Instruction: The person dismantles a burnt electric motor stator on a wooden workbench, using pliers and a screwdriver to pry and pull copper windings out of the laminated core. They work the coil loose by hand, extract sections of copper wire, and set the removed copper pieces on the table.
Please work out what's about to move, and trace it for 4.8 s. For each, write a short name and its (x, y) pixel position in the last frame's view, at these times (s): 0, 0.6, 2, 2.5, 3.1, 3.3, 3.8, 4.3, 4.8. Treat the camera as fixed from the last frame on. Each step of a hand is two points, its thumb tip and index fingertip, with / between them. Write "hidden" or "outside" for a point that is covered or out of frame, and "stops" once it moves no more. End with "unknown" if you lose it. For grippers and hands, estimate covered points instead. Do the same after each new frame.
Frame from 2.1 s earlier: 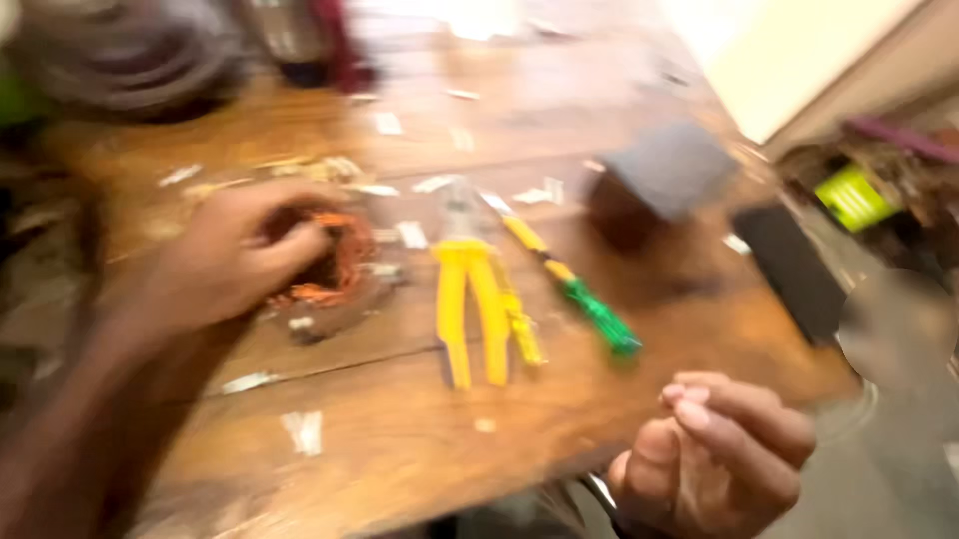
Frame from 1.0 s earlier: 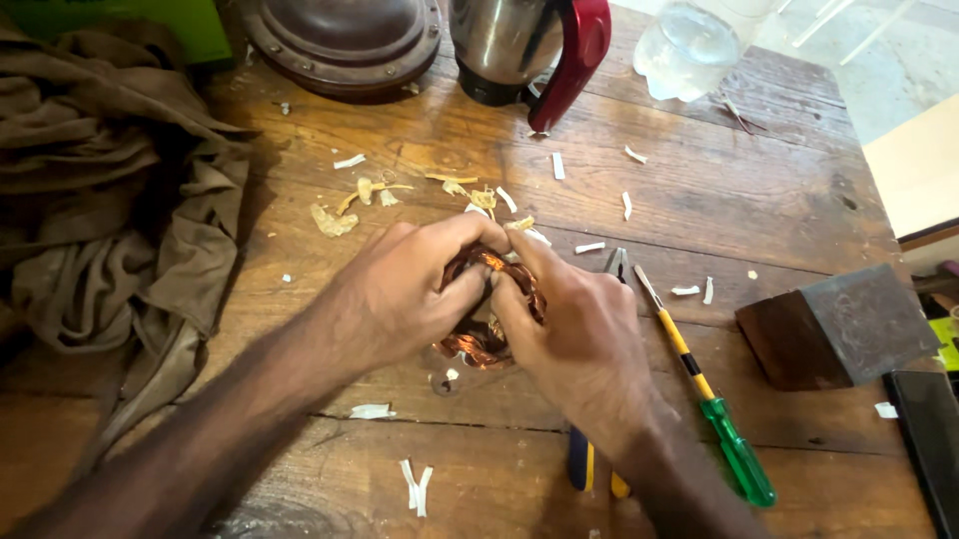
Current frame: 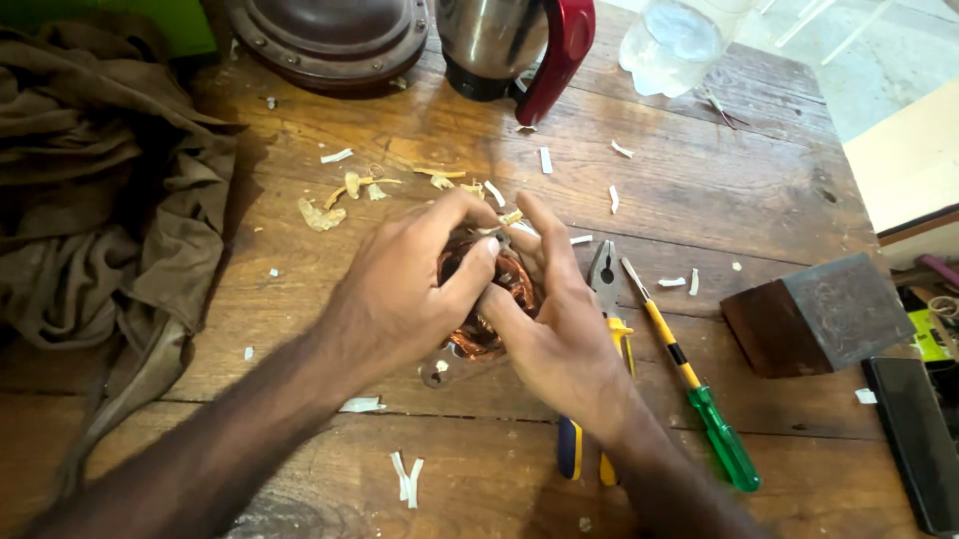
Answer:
left hand: (491, 247)/(490, 224) (506, 259)/(505, 242) (515, 343)/(483, 314) (502, 348)/(492, 325) (487, 343)/(457, 337) (488, 338)/(453, 344) (485, 328)/(468, 327) (485, 357)/(472, 330) (497, 382)/(472, 333)
right hand: (485, 292)/(524, 198) (502, 315)/(522, 217) (583, 229)/(635, 165) (529, 311)/(516, 218) (508, 326)/(505, 228) (511, 324)/(511, 245) (548, 268)/(554, 214) (603, 217)/(620, 184) (631, 204)/(661, 169)

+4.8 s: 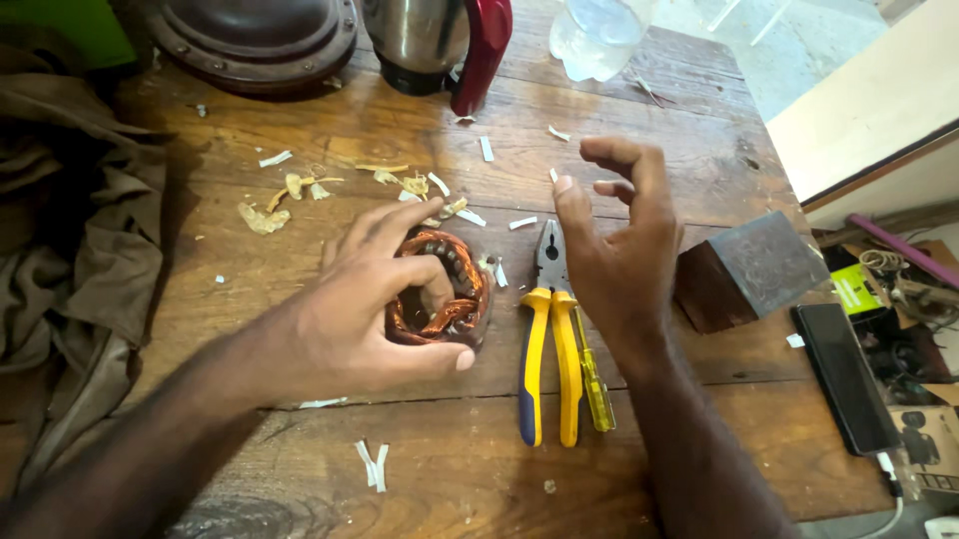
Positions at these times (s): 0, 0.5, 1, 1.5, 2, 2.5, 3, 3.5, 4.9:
motor stator with copper windings: (442, 290) (451, 293) (449, 285) (453, 283) (455, 289) (452, 298) (456, 294) (458, 293) (457, 316)
green-handled screwdriver with yellow shaft: (590, 277) (590, 277) (590, 277) (590, 277) (590, 277) (622, 320) (646, 324) (637, 361) (570, 163)
left hand: (456, 365)/(429, 321) (464, 351)/(437, 324) (454, 340)/(442, 309) (453, 319)/(454, 224) (453, 328)/(459, 236) (472, 372)/(474, 237) (478, 383)/(477, 236) (481, 383)/(479, 237) (475, 386)/(479, 245)
right hand: (566, 182)/(591, 147) (564, 183)/(582, 150) (546, 336)/(569, 307) (448, 302)/(446, 227) (444, 297)/(463, 241) (615, 353)/(637, 328) (660, 343)/(655, 316) (666, 392)/(680, 363) (545, 272)/(487, 251)

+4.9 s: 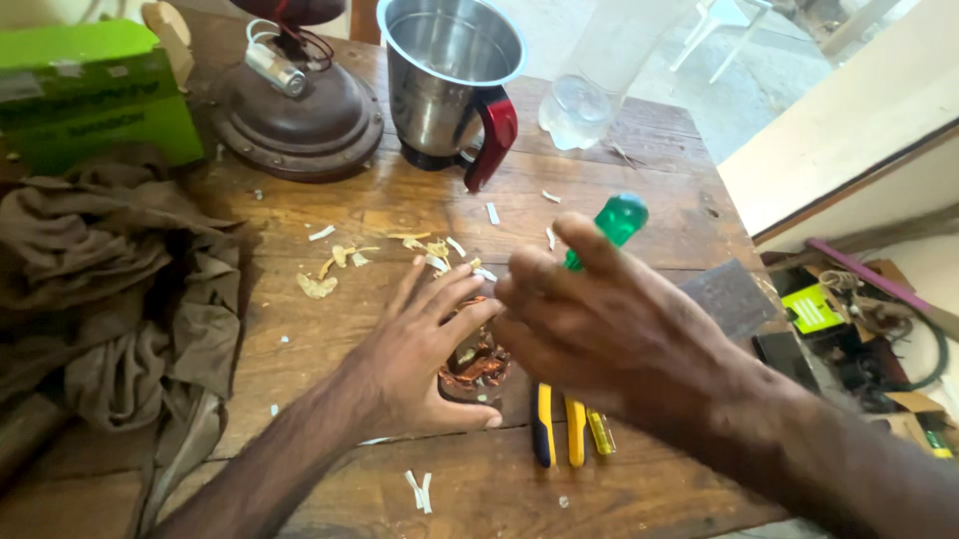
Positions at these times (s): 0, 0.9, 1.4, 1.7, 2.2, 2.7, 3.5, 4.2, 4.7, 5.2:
motor stator with copper windings: (477, 359) (483, 353) (483, 358) (474, 348) (477, 353) (476, 349) (465, 341) (469, 345) (467, 342) (460, 340)
yellow and blue pliers: (559, 412) (559, 412) (559, 412) (559, 412) (559, 412) (559, 412) (559, 412) (559, 412) (570, 350) (581, 448)
green-handled screwdriver with yellow shaft: (577, 258) (520, 371) (538, 417) (616, 410) (555, 431) (556, 455) (646, 395) (620, 363) stops
left hand: (495, 419)/(493, 298) (504, 426)/(494, 307) (503, 422)/(499, 310) (488, 410)/(486, 299) (501, 420)/(503, 307) (495, 414)/(501, 309) (475, 389)/(463, 328) (476, 376)/(455, 365) (470, 380)/(454, 362) (502, 472)/(495, 456)
right hand: (553, 324)/(506, 309) (577, 365)/(600, 382) (561, 457)/(556, 421) (649, 452)/(645, 413) (581, 493)/(582, 447) (573, 494)/(582, 463) (650, 448)/(654, 409) (562, 416)/(573, 403) (566, 394)/(577, 383) (581, 475)/(556, 469)

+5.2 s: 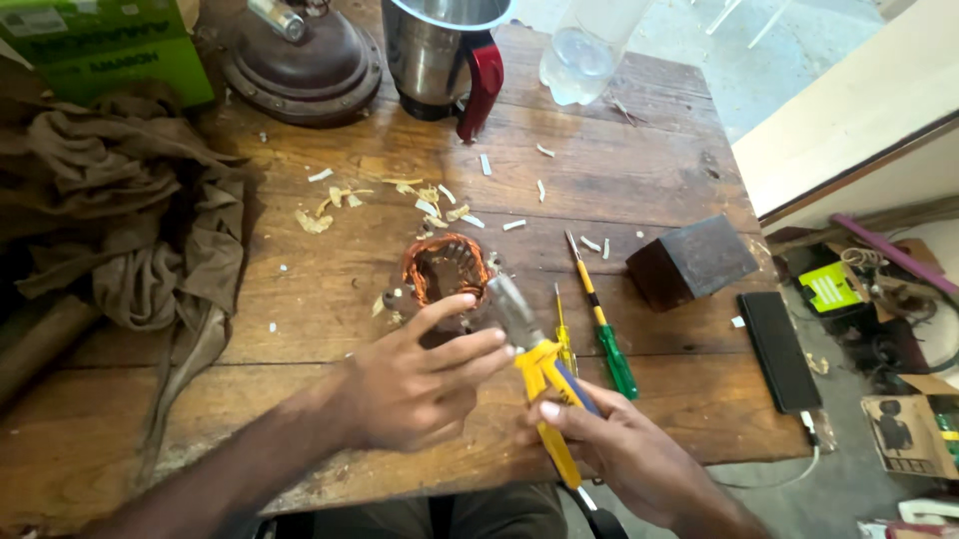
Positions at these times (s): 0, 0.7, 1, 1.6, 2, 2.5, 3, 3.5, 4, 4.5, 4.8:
motor stator with copper windings: (445, 279) (468, 299) (472, 301) (477, 308) (474, 312) (457, 302) (456, 303) (453, 304) (454, 312) (460, 314) (462, 316)
yellow and blue pliers: (544, 374) (546, 364) (543, 365) (544, 374) (544, 402) (515, 390) (530, 360) (523, 366) (526, 364) (541, 388) (539, 401)
left hand: (478, 398)/(472, 384) (478, 363)/(483, 241) (483, 345)/(500, 247) (471, 332)/(525, 286) (484, 353)/(494, 259) (469, 361)/(461, 244) (471, 359)/(456, 243) (474, 359)/(455, 245) (483, 365)/(473, 269) (479, 361)/(489, 283) (483, 358)/(500, 295)
right hand: (551, 406)/(531, 403) (574, 418)/(559, 416) (558, 414)/(556, 416) (557, 435)/(575, 431) (553, 463)/(557, 450) (527, 459)/(514, 428) (544, 413)/(569, 419) (527, 418)/(522, 411) (532, 420)/(551, 427) (537, 427)/(560, 405) (536, 464)/(554, 466)

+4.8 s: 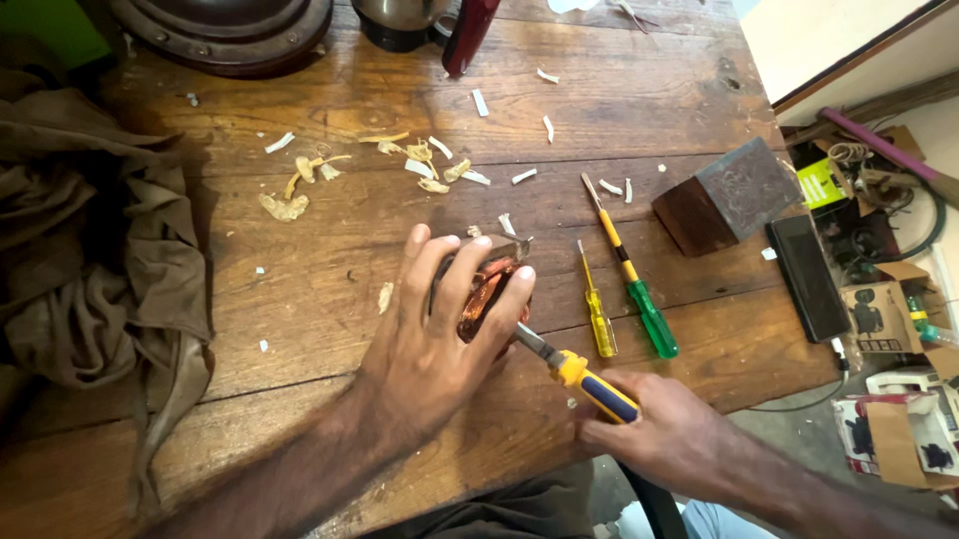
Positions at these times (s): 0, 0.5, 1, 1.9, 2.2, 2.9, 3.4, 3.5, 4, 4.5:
motor stator with copper windings: (482, 296) (480, 290) (493, 286) (499, 297) (491, 293) (495, 300) (492, 287) (492, 282) (490, 278) (493, 290)
yellow and blue pliers: (575, 373) (570, 370) (592, 324) (577, 360) (572, 371) (569, 377) (583, 349) (582, 341) (572, 348) (576, 349)
left hand: (509, 336)/(529, 271) (505, 348)/(518, 258) (508, 341)/(520, 267) (489, 333)/(542, 295) (498, 335)/(527, 285) (487, 332)/(539, 302) (503, 331)/(530, 287) (500, 334)/(519, 269) (489, 319)/(526, 270) (494, 324)/(531, 283)
right hand: (576, 434)/(591, 429) (582, 425)/(604, 424) (635, 361)/(658, 320) (565, 407)/(634, 425) (555, 410)/(594, 437) (565, 437)/(588, 450) (608, 395)/(623, 361) (601, 395)/(610, 359) (561, 392)/(583, 392) (573, 396)/(601, 384)

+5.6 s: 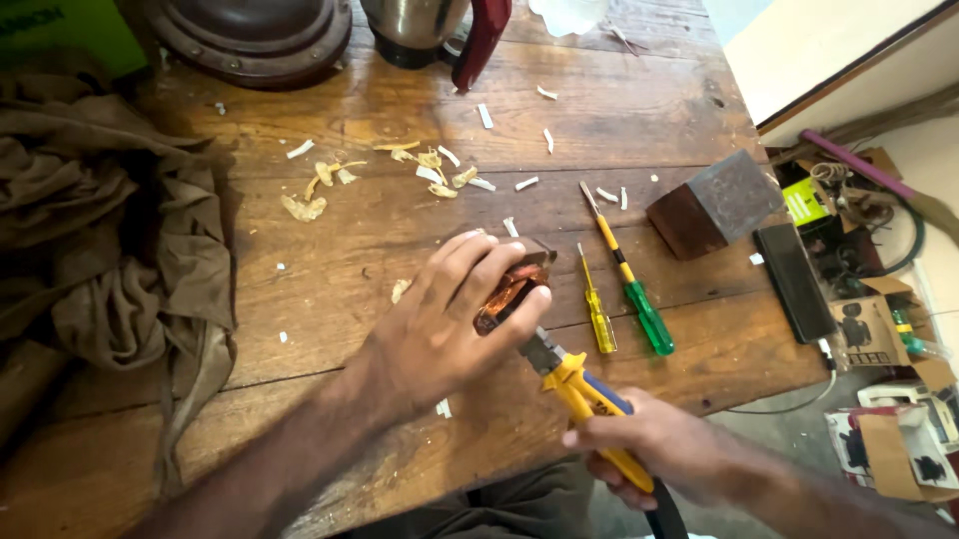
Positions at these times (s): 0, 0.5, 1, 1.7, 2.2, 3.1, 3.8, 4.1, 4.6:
motor stator with copper windings: (506, 292) (501, 289) (498, 292) (496, 288) (506, 321) (494, 296) (488, 293) (483, 280) (474, 268)
yellow and blue pliers: (571, 380) (576, 356) (566, 361) (552, 376) (561, 385) (570, 382) (627, 368) (633, 308) (610, 285)
left hand: (497, 313)/(542, 287) (500, 342)/(514, 261) (495, 321)/(537, 268) (488, 338)/(509, 263) (504, 328)/(544, 310) (498, 354)/(497, 283) (501, 350)/(490, 276) (500, 343)/(485, 294) (505, 321)/(486, 279)
right hand: (576, 433)/(588, 443) (588, 391)/(619, 342) (568, 403)/(578, 396) (577, 383)/(550, 404) (557, 417)/(544, 408) (575, 432)/(593, 435) (631, 411)/(584, 393) (634, 358)/(644, 328) (574, 308)/(575, 262)

